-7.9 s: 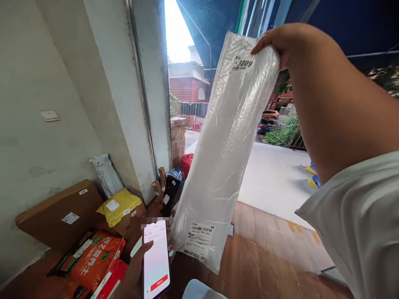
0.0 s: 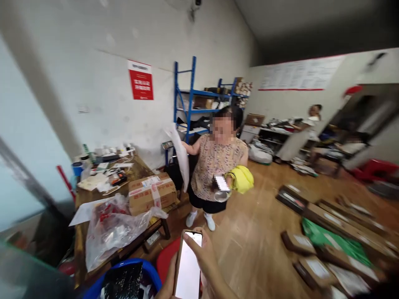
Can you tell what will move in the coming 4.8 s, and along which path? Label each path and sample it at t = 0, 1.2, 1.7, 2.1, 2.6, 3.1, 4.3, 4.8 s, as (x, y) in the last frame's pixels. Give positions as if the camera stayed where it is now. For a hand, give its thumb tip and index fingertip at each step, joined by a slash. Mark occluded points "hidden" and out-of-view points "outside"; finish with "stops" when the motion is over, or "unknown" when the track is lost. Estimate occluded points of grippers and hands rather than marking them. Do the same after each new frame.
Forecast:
smartphone: (189, 267) (370, 289) (338, 217) (322, 192) (333, 173) (335, 165) (325, 153) (334, 157)
left hand: (177, 296)/(181, 248) (348, 272)/(332, 257) (327, 211)/(335, 211) (312, 187)/(317, 189) (323, 170)/(329, 172) (330, 161)/(337, 166) (322, 149)/(333, 149) unknown
right hand: (185, 232)/(192, 236) (393, 270)/(371, 260) (347, 202)/(345, 210) (339, 184)/(335, 185) (350, 169)/(343, 170) (345, 162)/(350, 164) (332, 155)/(335, 158) (338, 157)/(342, 160)

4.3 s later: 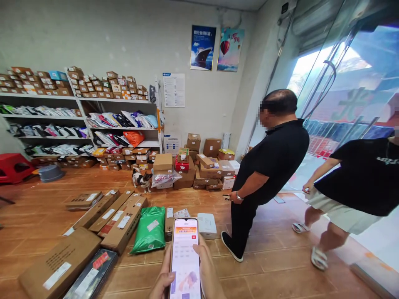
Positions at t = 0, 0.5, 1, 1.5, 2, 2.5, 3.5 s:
smartphone: (185, 261) (188, 236) (195, 253) (188, 263) (178, 271) (155, 279) outside
right hand: (193, 243)/(187, 234) (199, 230)/(195, 224) (203, 237)/(195, 231) (195, 247)/(186, 240) (187, 253)/(178, 248) (163, 266)/(154, 252) (117, 293)/(104, 296)

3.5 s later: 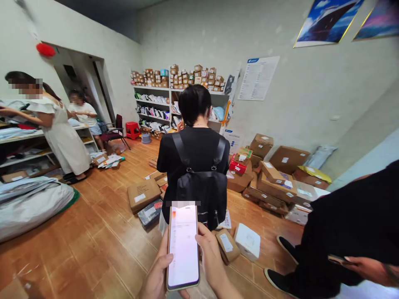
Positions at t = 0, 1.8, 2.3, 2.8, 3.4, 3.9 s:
smartphone: (183, 246) hidden (218, 248) (222, 248) (228, 249) (214, 234)

